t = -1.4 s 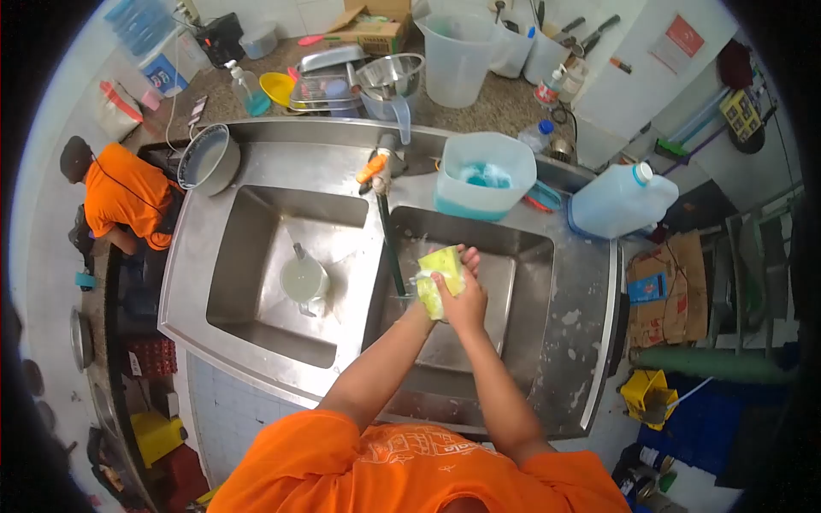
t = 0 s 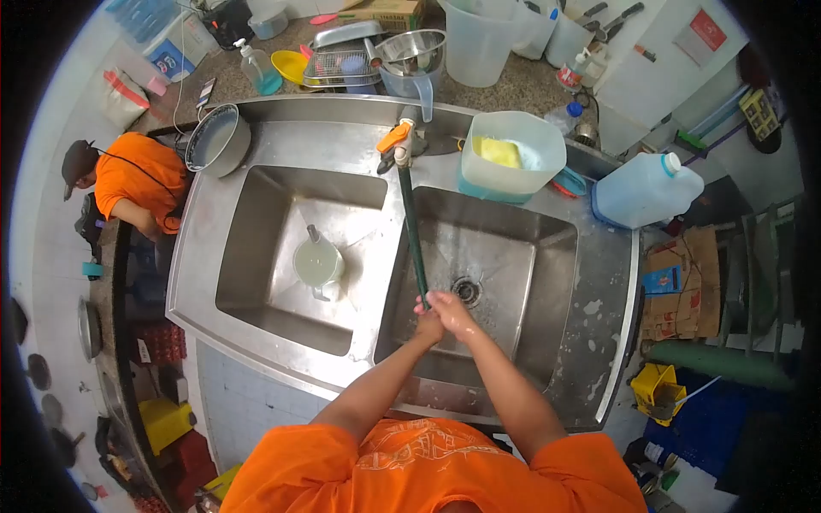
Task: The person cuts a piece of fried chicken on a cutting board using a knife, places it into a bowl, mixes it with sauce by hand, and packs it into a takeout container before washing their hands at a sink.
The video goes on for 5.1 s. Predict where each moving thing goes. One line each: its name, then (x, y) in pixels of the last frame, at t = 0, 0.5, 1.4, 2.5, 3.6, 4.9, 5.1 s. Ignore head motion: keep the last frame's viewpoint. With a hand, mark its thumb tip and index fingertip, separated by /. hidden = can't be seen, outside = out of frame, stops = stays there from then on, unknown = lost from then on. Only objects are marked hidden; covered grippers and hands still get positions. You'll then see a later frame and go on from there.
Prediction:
left hand: (449, 311)/(445, 307) (440, 299)/(450, 302) (421, 294)/(426, 296) (316, 511)/(315, 512) (220, 470)/(225, 471) (124, 356)/(126, 350) (123, 345)/(127, 338)
right hand: (430, 288)/(421, 294) (459, 301)/(445, 300) (422, 314)/(419, 311) (404, 374)/(404, 352) (284, 385)/(293, 380) (156, 312)/(161, 310) (167, 310)/(171, 310)

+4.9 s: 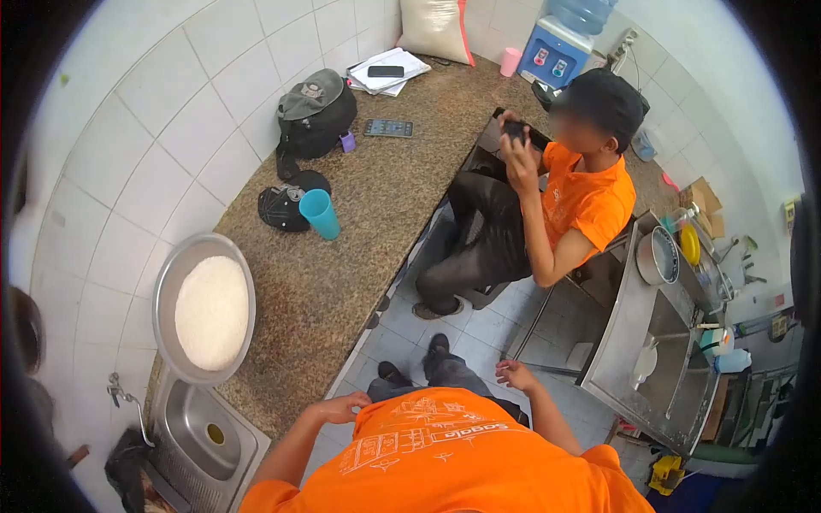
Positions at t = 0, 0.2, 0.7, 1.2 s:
left hand: (366, 419)/(375, 409) (371, 400)/(376, 387) (393, 378)/(395, 370) (403, 390)/(413, 379)
right hand: (500, 369)/(498, 366) (500, 367)/(496, 366) (503, 345)/(499, 344) (517, 365)/(515, 366)

